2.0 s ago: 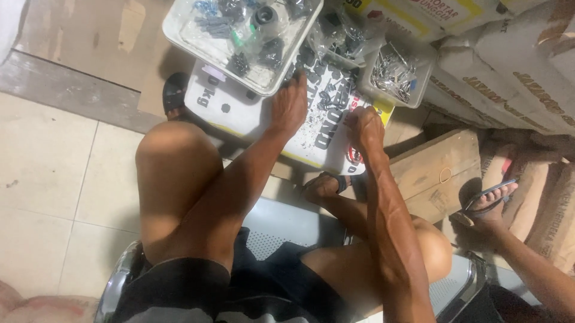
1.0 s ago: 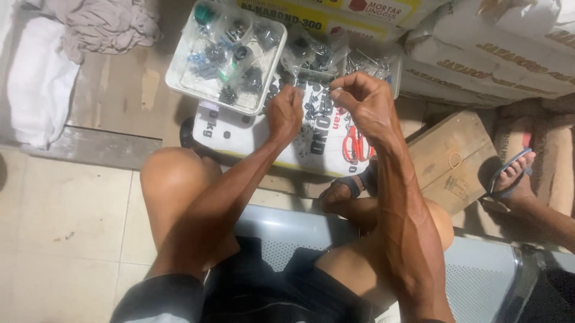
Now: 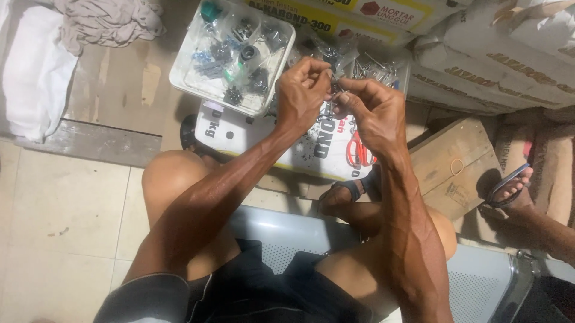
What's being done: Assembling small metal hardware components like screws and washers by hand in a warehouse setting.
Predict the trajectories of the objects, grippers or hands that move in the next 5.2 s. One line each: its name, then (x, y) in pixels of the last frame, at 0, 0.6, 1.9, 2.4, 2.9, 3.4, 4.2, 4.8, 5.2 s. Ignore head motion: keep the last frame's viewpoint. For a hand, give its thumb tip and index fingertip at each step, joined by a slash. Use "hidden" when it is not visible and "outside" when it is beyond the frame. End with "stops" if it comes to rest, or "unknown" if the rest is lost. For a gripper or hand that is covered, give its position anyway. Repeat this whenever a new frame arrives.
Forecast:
silver metal rivet: hidden hidden hidden (346, 100) (324, 90) (323, 90) (323, 96) hidden hidden
left hand: (327, 74)/(330, 72) (334, 83)/(343, 85) (301, 112)/(301, 105) (303, 104)/(304, 107) (304, 90)/(307, 83) (313, 86)/(315, 83) (318, 98)/(323, 96) (290, 120)/(292, 116) (292, 115)/(293, 114)
right hand: (341, 94)/(339, 88) (345, 86)/(343, 79) (344, 120)/(345, 114) (345, 103)/(344, 99) (337, 94)/(333, 90) (329, 91)/(328, 88) (326, 98)/(327, 94) (361, 118)/(356, 113) (364, 128)/(359, 128)

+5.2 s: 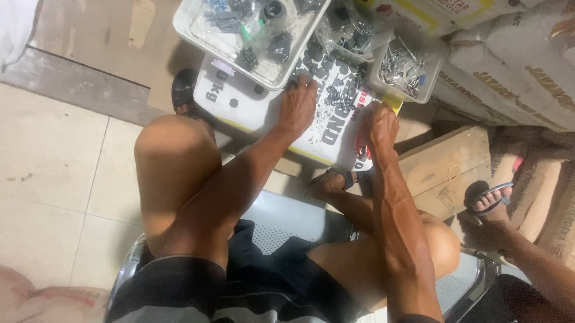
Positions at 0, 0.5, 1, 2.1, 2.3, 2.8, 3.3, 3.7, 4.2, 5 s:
silver metal rivet: hidden hidden hidden hidden hidden hidden (367, 93) (382, 93) (381, 84) hidden
left hand: (309, 93)/(310, 92) (334, 89)/(342, 83) (340, 79)/(342, 74) (326, 93)/(331, 94) (311, 97)/(313, 96) (294, 100)/(295, 88) (309, 77)/(313, 71) (342, 84)/(344, 85) (363, 74)/(366, 69) (344, 96)/(344, 89)
right hand: (378, 120)/(373, 118) (373, 94)/(373, 81) (363, 95)/(359, 85) (346, 100)/(345, 97) (367, 102)/(366, 96) (365, 123)/(364, 125) (372, 106)/(370, 111) (390, 102)/(390, 92) (394, 93)/(390, 82) (349, 98)/(349, 92)

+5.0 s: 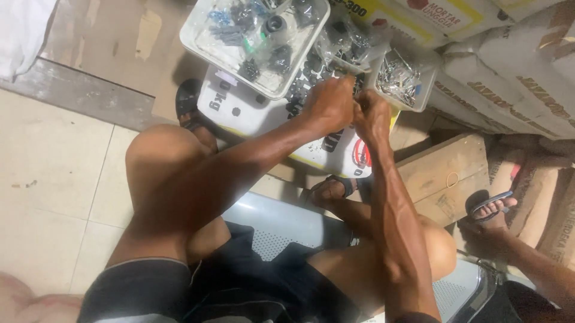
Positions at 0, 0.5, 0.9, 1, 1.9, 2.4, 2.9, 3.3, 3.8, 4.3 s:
silver metal rivet: hidden hidden hidden hidden (376, 88) (364, 92) (365, 85) (369, 75) hidden hidden
left hand: (347, 105)/(347, 99) (305, 126)/(304, 121) (314, 102)/(310, 100) (316, 98)/(312, 101) (360, 83)/(363, 81) (356, 79)/(360, 79) (364, 73)/(368, 74) (360, 65)/(365, 71) (324, 126)/(327, 127) (309, 126)/(307, 119)
right hand: (351, 107)/(351, 101) (380, 122)/(377, 123) (368, 112)/(371, 107) (372, 108)/(370, 98) (399, 92)/(403, 85) (377, 95)/(376, 95) (374, 89)/(379, 93) (372, 82)/(380, 64) (352, 100)/(351, 96) (353, 105)/(350, 102)

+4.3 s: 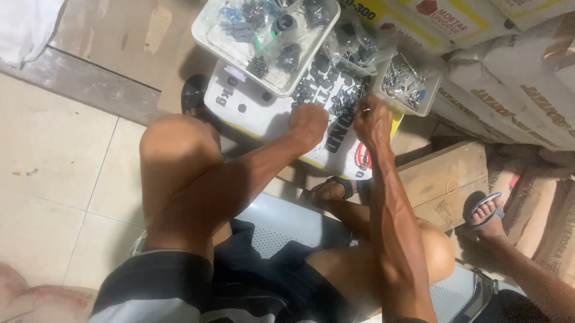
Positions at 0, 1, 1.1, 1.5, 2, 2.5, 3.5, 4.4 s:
silver metal rivet: hidden hidden hidden hidden hidden hidden (435, 101) (399, 100)
left hand: (314, 126)/(313, 120) (320, 94)/(320, 92) (318, 106)/(324, 94) (337, 161)/(338, 163) (344, 170)/(339, 169) (319, 146)/(320, 148) (311, 96)/(320, 88) (355, 92)/(357, 92)
right hand: (359, 108)/(356, 104) (421, 110)/(421, 102) (417, 108)/(417, 100) (363, 119)/(369, 116) (365, 118)/(363, 115) (380, 101)/(380, 101) (431, 102)/(435, 96) (412, 102)/(409, 96)

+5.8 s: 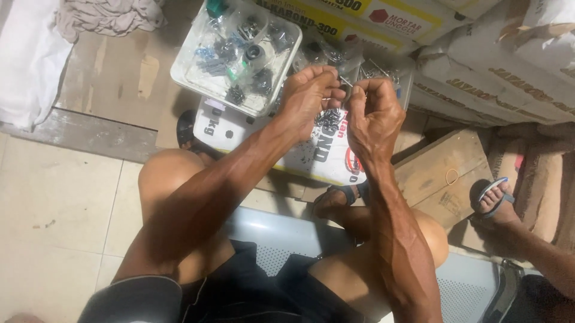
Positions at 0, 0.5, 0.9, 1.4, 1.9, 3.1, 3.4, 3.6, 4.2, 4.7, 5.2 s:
silver metal rivet: hidden hidden hidden hidden hidden (345, 125) (345, 125) (342, 124) (393, 86) hidden hidden
left hand: (335, 79)/(337, 74) (335, 74)/(338, 77) (331, 77)/(334, 78) (334, 78)/(336, 78) (335, 76)/(339, 77) (293, 123)/(293, 123) (291, 121)/(291, 122) (298, 122)/(297, 126) (346, 89)/(348, 91) (348, 71)/(344, 73) (306, 113)/(306, 113)
right hand: (365, 87)/(359, 87) (361, 88)/(356, 95) (357, 90)/(353, 95) (358, 88)/(354, 93) (340, 86)/(347, 80) (342, 131)/(343, 126) (338, 129)/(340, 126) (335, 129)/(335, 126) (401, 68)/(397, 72) (388, 78)/(386, 79) (355, 114)/(355, 115)

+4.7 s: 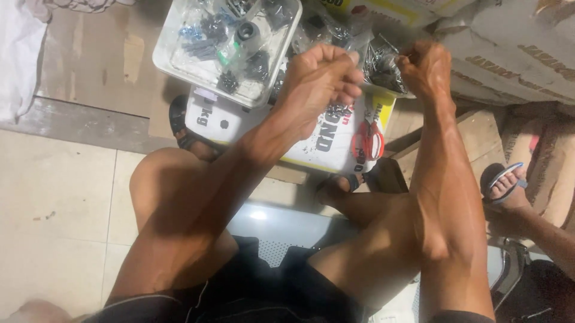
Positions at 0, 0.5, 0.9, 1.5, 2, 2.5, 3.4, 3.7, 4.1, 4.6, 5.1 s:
silver rivet with black washer: hidden hidden hidden hidden (353, 87) (343, 71) (339, 60) (340, 77) hidden hidden hidden
left hand: (358, 60)/(354, 61) (308, 102)/(308, 102) (302, 105)/(302, 104) (297, 107)/(302, 104) (343, 94)/(340, 87) (336, 77)/(333, 71) (333, 63)/(338, 61) (336, 83)/(343, 90) (341, 95)/(337, 97) (337, 75)/(348, 88) (333, 85)/(339, 96)
right hand: (401, 59)/(400, 60) (363, 101)/(362, 102) (349, 95)/(352, 99) (338, 96)/(341, 96) (369, 73)/(382, 51) (360, 55)/(365, 51) (342, 66)/(348, 46) (343, 78)/(346, 82) (354, 101)/(350, 96) (369, 78)/(375, 72) (348, 89)/(348, 91)

